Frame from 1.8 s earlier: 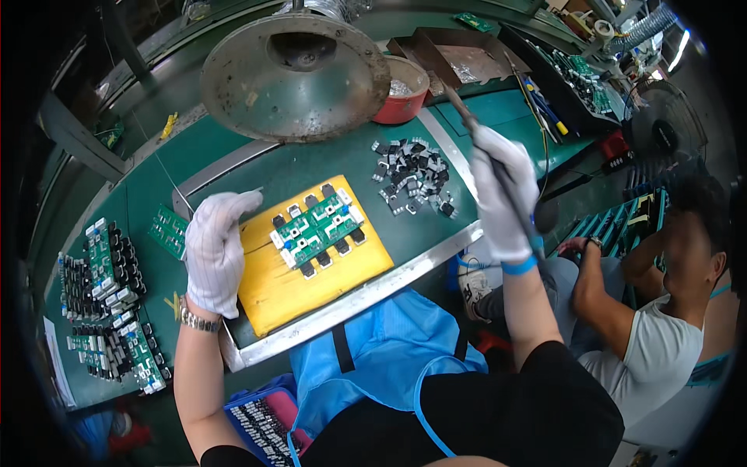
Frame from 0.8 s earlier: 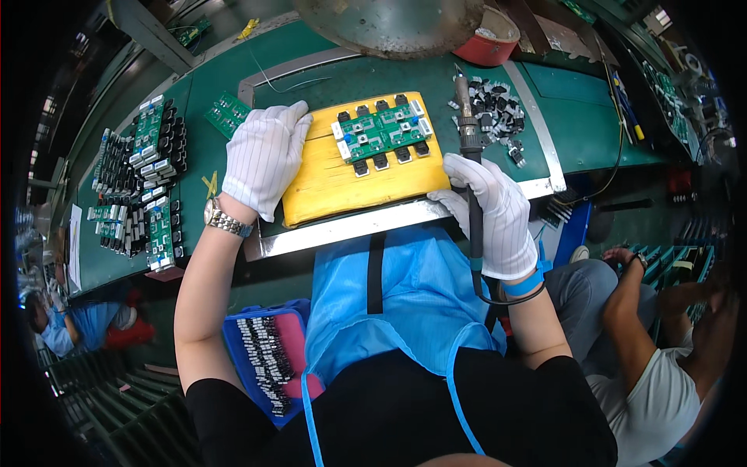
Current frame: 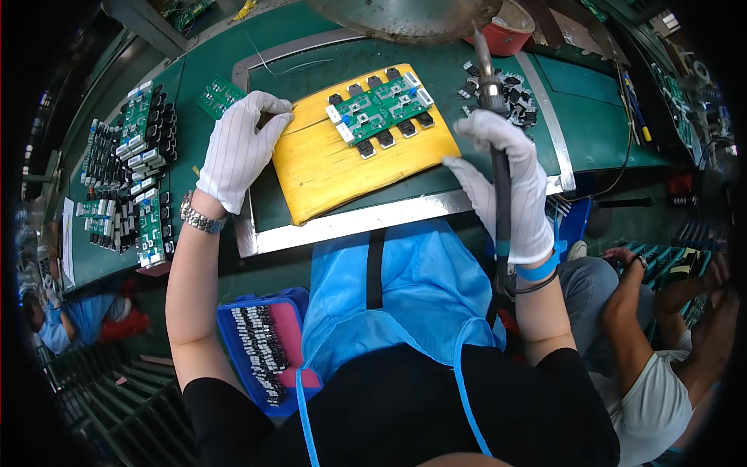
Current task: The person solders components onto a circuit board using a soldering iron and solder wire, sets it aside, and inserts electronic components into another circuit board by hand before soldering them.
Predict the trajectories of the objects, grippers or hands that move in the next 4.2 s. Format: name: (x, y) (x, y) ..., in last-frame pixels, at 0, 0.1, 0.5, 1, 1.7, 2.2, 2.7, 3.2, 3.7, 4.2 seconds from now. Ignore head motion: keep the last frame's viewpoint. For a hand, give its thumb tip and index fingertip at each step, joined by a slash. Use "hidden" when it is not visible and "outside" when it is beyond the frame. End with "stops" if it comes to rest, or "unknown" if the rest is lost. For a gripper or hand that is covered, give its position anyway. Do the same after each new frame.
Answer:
soldering iron: (496, 128) (488, 120) (496, 139) (448, 131) (523, 165) (473, 191) (454, 188) (496, 148) (529, 140) (520, 151)
yellow work pad: (363, 142) (362, 143) (367, 145) (347, 141) (386, 165) (376, 168) (359, 162) (367, 152) (393, 137) (393, 137)
green circuit board with eight transistors: (379, 109) (379, 109) (383, 111) (371, 100) (381, 118) (345, 138) (311, 159) (337, 158) (371, 138) (371, 138)
left hand: (285, 117)/(278, 113) (284, 116)/(279, 112) (285, 119)/(282, 113) (261, 102)/(255, 103) (295, 116)/(295, 106) (277, 118)/(283, 118) (235, 204)/(232, 193) (298, 229)/(281, 219) (274, 111)/(272, 89) (347, 140)/(351, 131)
right hand: (452, 159)/(472, 129) (448, 146)/(471, 112) (447, 173)/(472, 141) (431, 159)/(425, 124) (455, 219)/(500, 164) (445, 230)/(458, 195) (422, 223)/(446, 171) (460, 173)/(478, 135) (492, 159)/(513, 134) (503, 187)/(511, 158)

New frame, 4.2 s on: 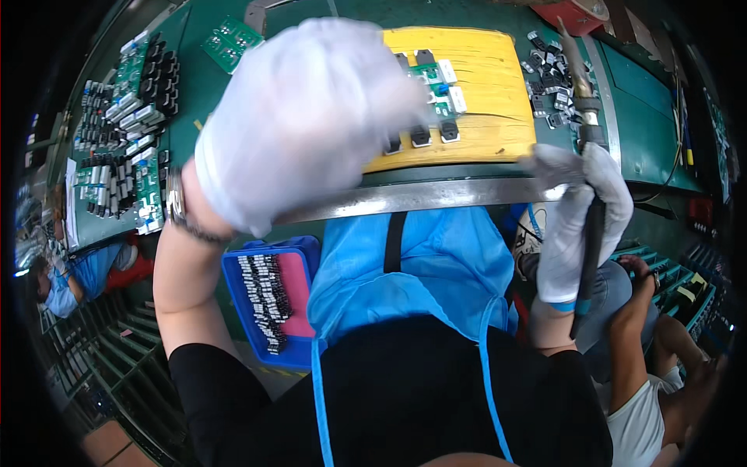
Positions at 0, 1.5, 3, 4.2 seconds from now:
soldering iron: (593, 158) (571, 144) (536, 128) (542, 122)
solder wire: hidden (384, 191) (423, 198) (422, 218)
yellow work pad: (441, 99) (427, 107) (419, 101) (415, 97)
green circuit board with eight transistors: (426, 96) (402, 100) stops
left hand: (389, 100)/(397, 89) (370, 204)/(363, 175) (409, 215)/(398, 198) (412, 228)/(398, 203)
right hand: (567, 194)/(580, 160) (553, 169)/(570, 135) (519, 160)/(528, 123) (533, 181)/(542, 140)

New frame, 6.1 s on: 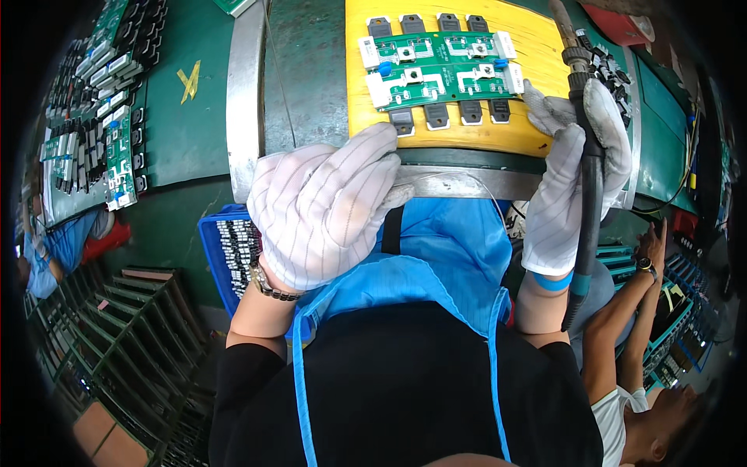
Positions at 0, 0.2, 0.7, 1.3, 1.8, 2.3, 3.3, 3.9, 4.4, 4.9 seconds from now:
soldering iron: (586, 123) (584, 125) (624, 153) (611, 218) (594, 207) (583, 200) (576, 194) (579, 198) (581, 208) (578, 197)
solder wire: (420, 177) (420, 178) (234, 55) (454, 52) (441, 62) (437, 58) (449, 63) (445, 67) (464, 66) (445, 66)
left hand: (389, 187)/(390, 161) (391, 186)/(391, 162) (338, 149)/(335, 117) (365, 72)/(384, 46) (359, 114)/(411, 89) (369, 107)/(411, 89) (391, 107)/(447, 97) (380, 103)/(441, 90) (369, 112)/(428, 100) (344, 107)/(398, 90)
right hand: (568, 129)/(591, 92) (566, 127)/(592, 91) (631, 165)/(630, 129) (625, 256)/(640, 211) (603, 252)/(627, 210) (574, 223)/(595, 189) (546, 284)/(587, 243) (556, 245)/(587, 211) (558, 240)/(586, 216) (569, 217)/(582, 195)

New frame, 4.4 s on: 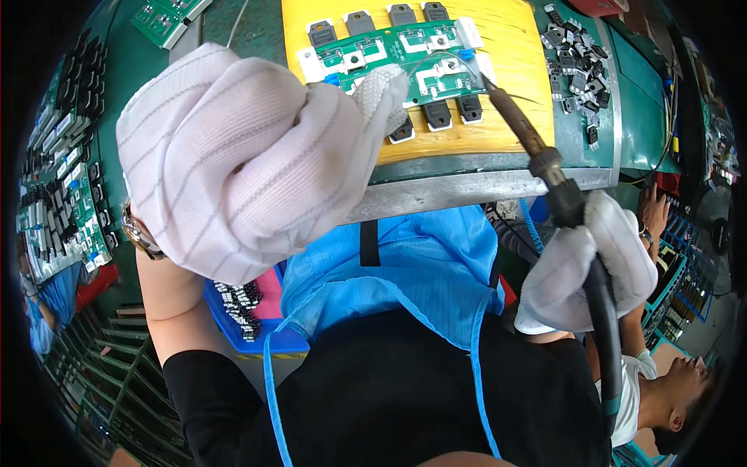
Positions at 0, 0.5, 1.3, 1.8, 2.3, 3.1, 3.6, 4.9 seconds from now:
soldering iron: (566, 204) (561, 194) (563, 188) (564, 188) (571, 198) (565, 181) hidden (579, 200)
solder wire: (414, 68) (392, 71) (405, 87) (401, 90) (377, 102) (385, 98) (389, 97) (381, 99)
left hand: (315, 140)/(376, 120) (288, 138)/(341, 112) (292, 190)/(312, 151) (312, 168)/(337, 130) (337, 147)/(352, 115) (322, 156)/(344, 131) (328, 166)/(361, 142) (315, 158)/(352, 137)
right hand: (544, 242)/(572, 213) (554, 218)/(566, 190) (563, 220)/(577, 181) (575, 230)/(583, 192) (616, 221)/(612, 190) (561, 194)/(598, 161) unknown

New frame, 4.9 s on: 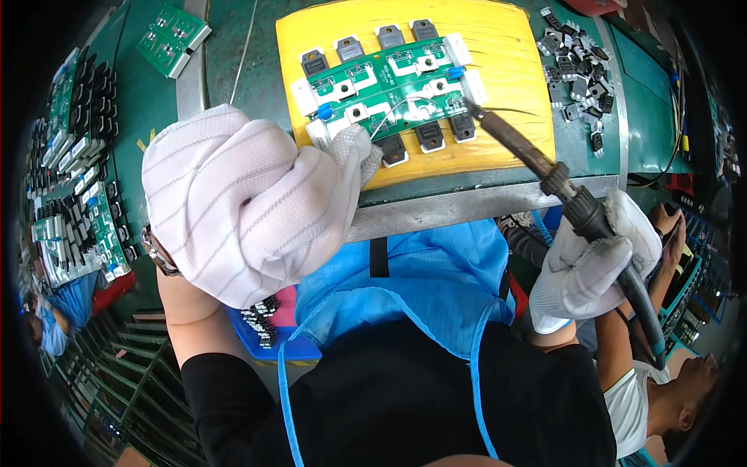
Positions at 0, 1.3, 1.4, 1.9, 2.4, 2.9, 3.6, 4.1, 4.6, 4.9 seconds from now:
soldering iron: (585, 214) (554, 197) (555, 198) (552, 196) (545, 195) (548, 193) (535, 191) (542, 191) (528, 195) (527, 195)
solder wire: (384, 119) (377, 128) (375, 129) (388, 131) (374, 131) (388, 129) (359, 130) hidden hidden hidden
left hand: (324, 176)/(356, 158) (324, 164)/(348, 138) (325, 168)/(350, 142) (340, 171)/(364, 147) (327, 173)/(359, 132) (331, 166)/(368, 124) (327, 159)/(337, 112) (320, 163)/(348, 119) (314, 165)/(351, 120) (318, 156)/(351, 114)
right hand: (605, 249)/(609, 203) (587, 226)/(579, 182) (572, 223)/(570, 179) (577, 223)/(575, 178) (569, 226)/(562, 178) (572, 223)/(568, 177) (548, 217)/(553, 180) (570, 215)/(560, 170) (543, 230)/(548, 178) (545, 232)/(535, 183)

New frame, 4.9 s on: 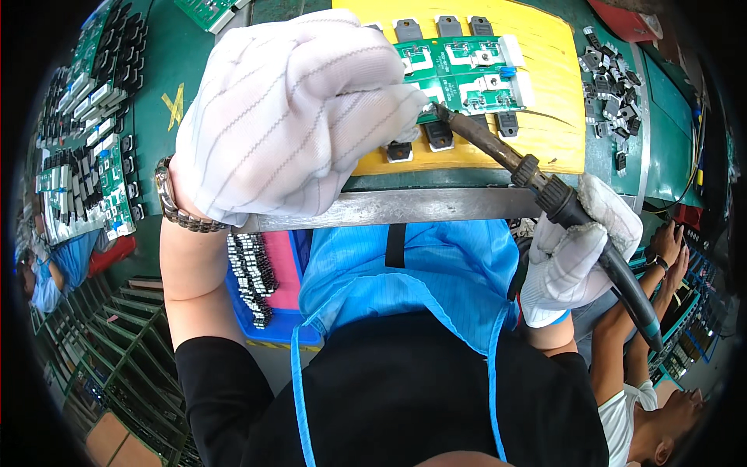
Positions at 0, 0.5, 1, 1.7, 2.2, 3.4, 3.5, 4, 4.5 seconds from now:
soldering iron: (558, 201) (555, 199) (549, 206) (694, 167) (627, 228) (582, 212) (562, 204) (555, 185) (624, 192)
solder wire: hidden hidden hidden hidden outside (278, 244) (280, 245) (285, 255) (422, 210)
left hand: (365, 130)/(409, 94) (370, 129)/(400, 86) (372, 131)/(402, 102) (306, 93)/(344, 53) (451, 236)/(495, 236) (260, 273)/(252, 275) (264, 269)/(256, 274) (275, 266)/(275, 275) (404, 228)/(394, 209)
right hand: (574, 238)/(564, 191) (561, 238)/(565, 189) (555, 238)/(556, 193) (683, 138)/(708, 139) (577, 253)/(600, 225) (604, 266)/(611, 191) (588, 232)/(591, 181) (577, 201)/(567, 166) (648, 210)/(632, 169)

